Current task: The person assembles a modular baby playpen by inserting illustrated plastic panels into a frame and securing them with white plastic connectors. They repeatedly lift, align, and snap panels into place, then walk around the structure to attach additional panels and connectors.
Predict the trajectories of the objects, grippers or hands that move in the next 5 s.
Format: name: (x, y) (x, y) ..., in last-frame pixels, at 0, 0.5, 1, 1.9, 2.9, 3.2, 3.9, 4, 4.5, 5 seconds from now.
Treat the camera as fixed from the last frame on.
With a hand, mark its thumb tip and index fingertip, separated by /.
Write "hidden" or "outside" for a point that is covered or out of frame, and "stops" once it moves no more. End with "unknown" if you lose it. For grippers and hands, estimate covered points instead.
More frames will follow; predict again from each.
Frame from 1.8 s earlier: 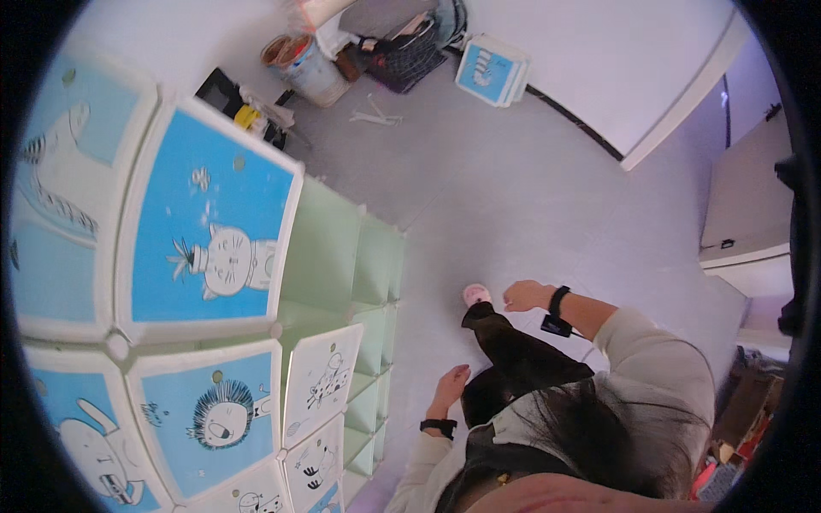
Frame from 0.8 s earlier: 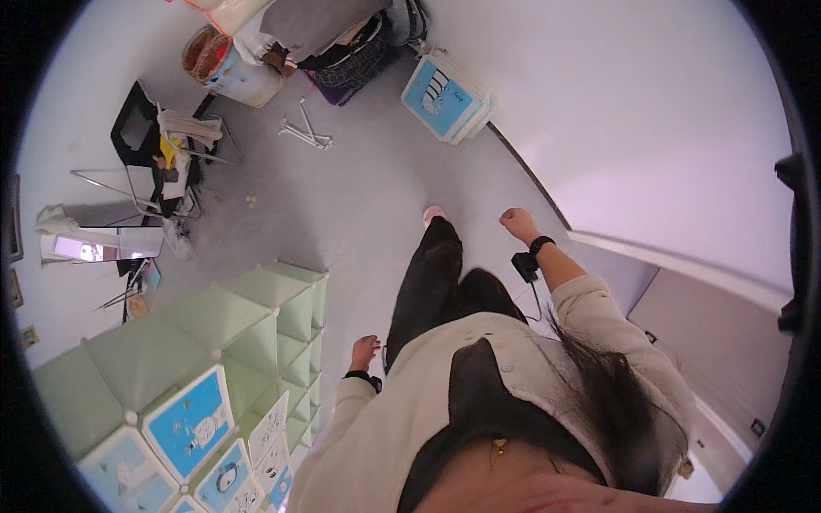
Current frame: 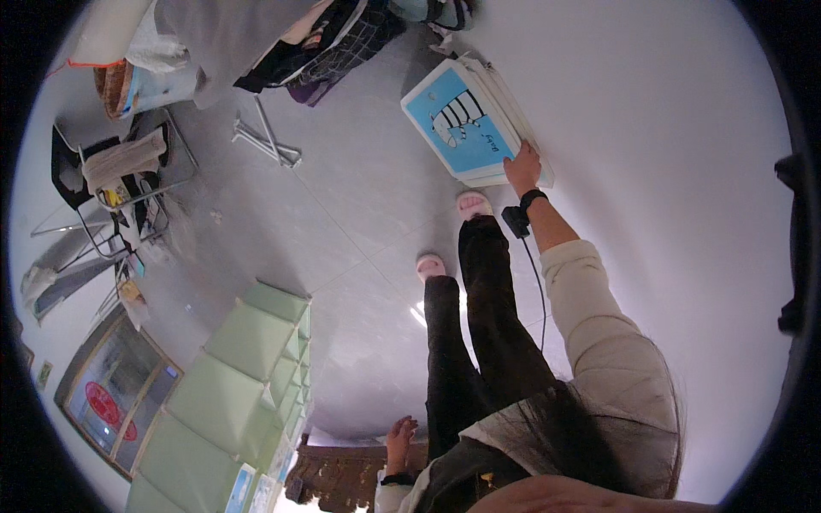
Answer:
blue zebra panel: (457, 122) (457, 124) (413, 142) (301, 430) (303, 504) (299, 478) (269, 474) (266, 473) (267, 469) (282, 473)
blue lion panel: hidden hidden hidden (377, 488) outside outside (247, 509) (249, 507) outside hidden
left hand: (406, 422)/(410, 416) (414, 378)/(418, 374) (392, 363)/(397, 357) (382, 477)/(371, 468) outside outside (257, 502)/(248, 502) (259, 502)/(249, 503) (277, 503)/(277, 498) (284, 490)/(281, 487)
right hand: (506, 159)/(525, 143) (506, 157)/(524, 147) (443, 183)/(445, 180) (312, 443)/(305, 433) (271, 506)/(273, 504) (279, 487)/(278, 483) (278, 494)/(278, 491) (275, 494)/(275, 491) (270, 491)/(270, 487) (276, 493)/(263, 493)

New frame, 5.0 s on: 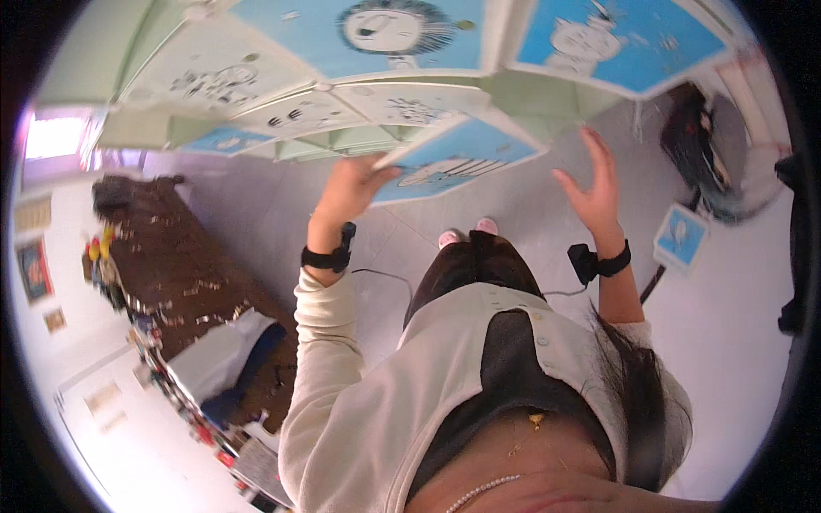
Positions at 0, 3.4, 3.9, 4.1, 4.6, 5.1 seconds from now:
blue zebra panel: (452, 164) (568, 110) (566, 111) (566, 112) (560, 111) (558, 105)
left hand: (396, 174)/(400, 164) (502, 106)/(499, 98) (500, 111)/(498, 104) stops

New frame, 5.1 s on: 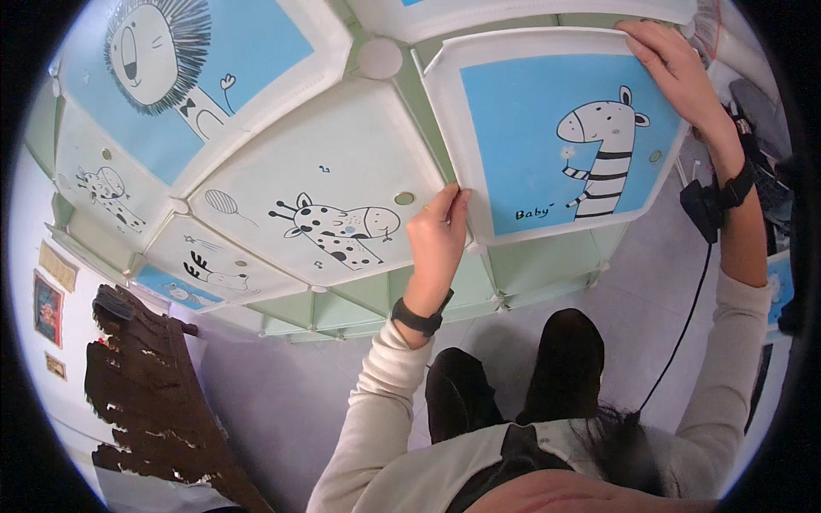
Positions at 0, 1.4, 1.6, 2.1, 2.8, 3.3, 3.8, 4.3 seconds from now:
blue zebra panel: (564, 135) (556, 134) (563, 143) (562, 142) (560, 141) (581, 148) stops
left hand: (460, 198)/(453, 188) (444, 79)/(366, 36) (438, 75)/(365, 35) (437, 145)/(388, 108) (497, 262)/(486, 250) (509, 287)/(497, 278) (281, 438)/(287, 429) (62, 246)/(75, 247)
right hand: (641, 48)/(627, 25) (632, 31)/(627, 24) (618, 27)/(611, 23) unknown

